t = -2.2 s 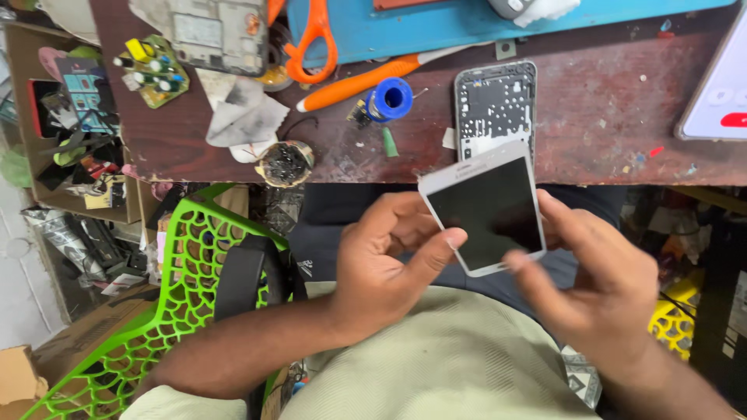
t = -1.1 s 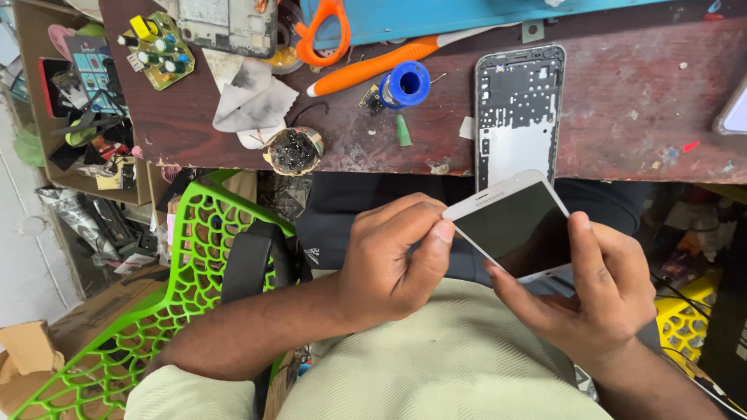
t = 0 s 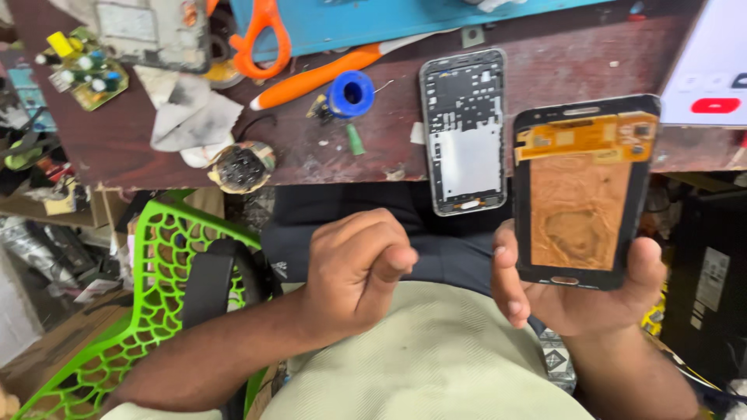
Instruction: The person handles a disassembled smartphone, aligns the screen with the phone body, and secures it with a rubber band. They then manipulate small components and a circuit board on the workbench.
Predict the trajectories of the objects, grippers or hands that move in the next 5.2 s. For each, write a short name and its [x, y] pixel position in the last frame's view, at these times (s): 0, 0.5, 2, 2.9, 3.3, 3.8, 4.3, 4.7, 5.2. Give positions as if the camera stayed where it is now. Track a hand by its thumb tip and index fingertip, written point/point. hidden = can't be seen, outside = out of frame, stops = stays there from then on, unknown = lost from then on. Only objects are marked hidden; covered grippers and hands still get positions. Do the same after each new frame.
white phone screen with copper backing: [580, 192] [550, 196] [451, 293] [464, 293] [466, 290] [471, 290] [466, 286] [458, 293] [454, 300]
left hand: [415, 250]/[394, 260] [430, 248]/[430, 225] [419, 332]/[476, 233] [449, 371]/[478, 241] [451, 368]/[478, 239] [450, 373]/[479, 244] [451, 373]/[474, 239] [441, 379]/[471, 240] [432, 386]/[467, 243]
right hand: [667, 245]/[528, 196] [638, 220]/[512, 203] [519, 260]/[541, 243] [446, 374]/[453, 305] [445, 369]/[458, 306] [456, 382]/[465, 315] [444, 379]/[456, 316] [481, 364]/[493, 292] [489, 359]/[497, 285]

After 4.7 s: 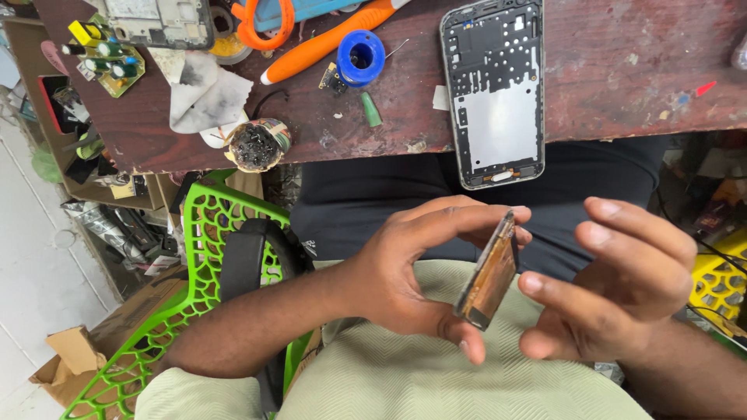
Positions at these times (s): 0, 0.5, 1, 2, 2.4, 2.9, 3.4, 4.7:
white phone screen with copper backing: [489, 273] [484, 281] [485, 282] [488, 282] [482, 292] [482, 306] [485, 307] [475, 303]
left hand: [470, 362]/[504, 215] [460, 369]/[500, 219] [458, 370]/[498, 222] [463, 367]/[501, 232] [436, 349]/[504, 229] [432, 362]/[497, 242] [449, 387]/[501, 252] [424, 330]/[499, 248]
right hand: [514, 349]/[530, 272] [523, 344]/[535, 264] [519, 334]/[535, 256] [516, 320]/[529, 234] [546, 278]/[559, 244] [537, 284]/[520, 264] [523, 276]/[515, 268] [551, 247]/[540, 234]

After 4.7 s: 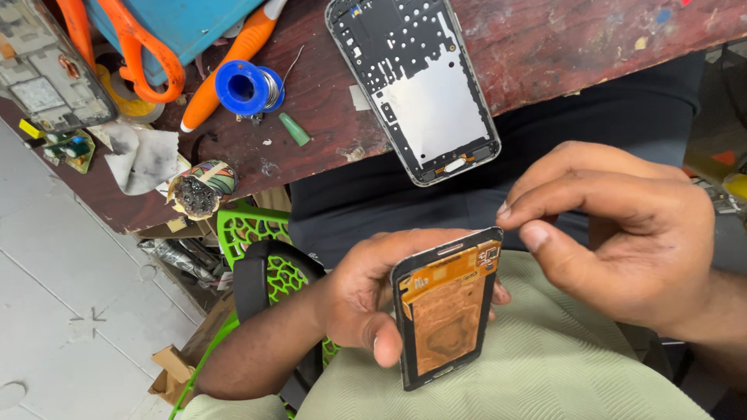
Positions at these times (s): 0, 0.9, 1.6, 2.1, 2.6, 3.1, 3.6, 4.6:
white phone screen with copper backing: [446, 309] [484, 287] [472, 271] [415, 287] [337, 247] [350, 246] [350, 253] [477, 213]
left hand: [377, 355]/[479, 235] [433, 379]/[483, 242] [462, 337]/[491, 229] [392, 295]/[469, 214] [276, 322]/[353, 142] [285, 321]/[375, 147] [283, 329]/[380, 155] [394, 226]/[388, 169]
right hand: [532, 227]/[517, 214] [509, 218]/[526, 214] [509, 211]/[525, 203] [561, 222]/[574, 214] [487, 195]/[489, 190] [487, 156]/[492, 147] [487, 156]/[491, 147] [554, 219]/[456, 203]

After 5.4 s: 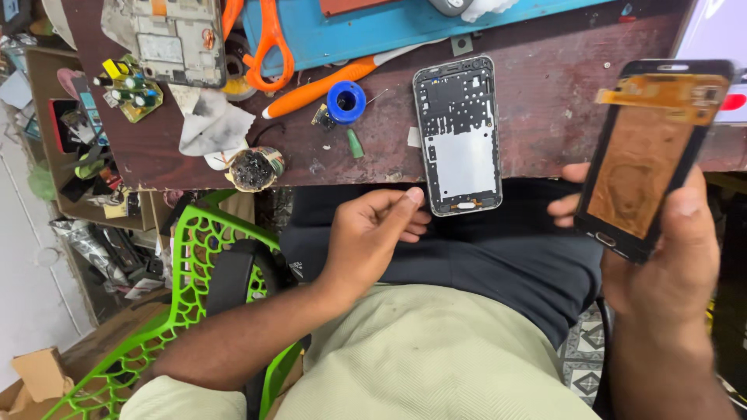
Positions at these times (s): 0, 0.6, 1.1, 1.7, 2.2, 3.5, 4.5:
white phone screen with copper backing: [649, 160] [579, 170] [565, 178] [578, 184] [537, 184] [504, 214] [500, 208]
silver smartphone body frame: [458, 136] [470, 157] [477, 177] [474, 189] [478, 195] [488, 212] [486, 209]
left hand: [410, 198]/[423, 204] [437, 223]/[445, 211] [435, 204]/[456, 191] [453, 235]/[464, 212] [463, 245]/[471, 220] [475, 254]/[486, 238] [465, 250]/[483, 237]
right hand: [686, 201]/[628, 142] [606, 206]/[570, 155] [585, 214]/[561, 165] [586, 228]/[575, 178] [539, 237]/[547, 184] [472, 249]/[515, 194] [469, 251]/[500, 193]

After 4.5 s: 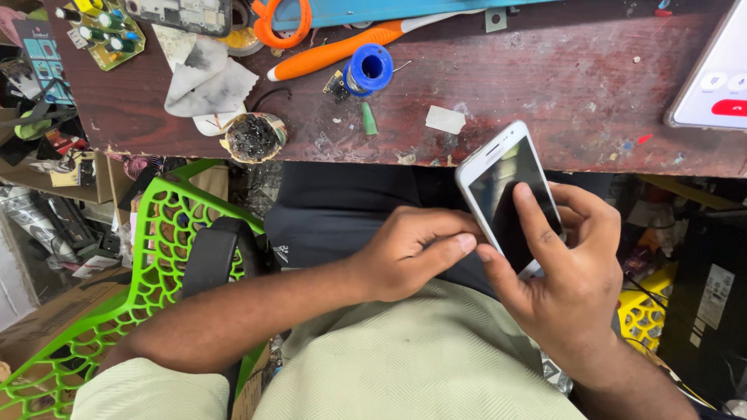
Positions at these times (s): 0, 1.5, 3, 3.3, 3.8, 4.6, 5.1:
white phone screen with copper backing: [514, 201] [473, 196] [468, 197] [470, 199] [467, 201] [472, 213] [471, 213]
silver smartphone body frame: [511, 201] [474, 193] [468, 195] [470, 197] [467, 199] [472, 210] [471, 209]
left hand: [472, 242]/[489, 229] [385, 160]/[399, 159] [394, 172]/[392, 157] [399, 177]/[401, 140] [396, 180]/[396, 150] [412, 204]/[408, 165] [415, 199]/[413, 160]
right hand: [476, 244]/[516, 186] [559, 223]/[544, 182] [531, 243]/[551, 168] [528, 251]/[555, 169] [530, 250]/[547, 181] [529, 236]/[539, 191] [525, 241]/[532, 195]

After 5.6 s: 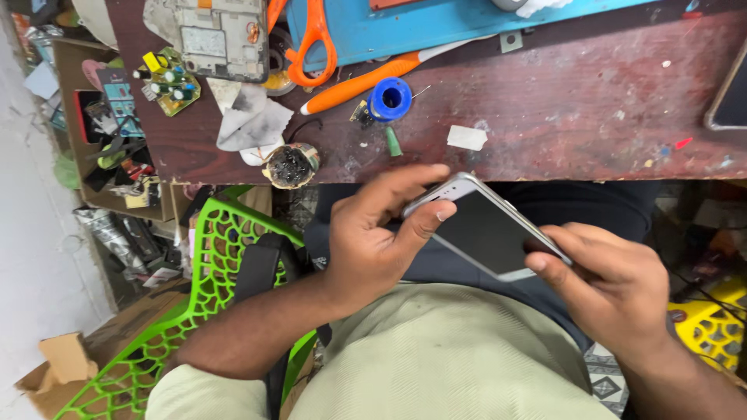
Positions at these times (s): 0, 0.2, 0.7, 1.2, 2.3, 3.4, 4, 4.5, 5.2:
white phone screen with copper backing: [484, 230] hidden hidden hidden hidden hidden hidden hidden [504, 246]
silver smartphone body frame: [488, 226] [488, 237] [511, 210] [517, 220] [537, 247] [526, 250] [511, 222] [504, 227] [506, 252]
left hand: [444, 213]/[434, 167] [437, 232]/[427, 173] [422, 196]/[450, 167] [437, 214]/[463, 175] [445, 261]/[460, 197] [442, 261]/[445, 205] [434, 211]/[451, 188] [435, 227]/[442, 209] [435, 272]/[459, 257]
right hand: [530, 261]/[536, 232] [540, 269]/[540, 263] [527, 245]/[516, 235] [571, 246]/[565, 216] [588, 276]/[601, 256] [571, 279]/[577, 257] [565, 240]/[566, 205] [574, 238]/[580, 211] [578, 231]/[562, 226]

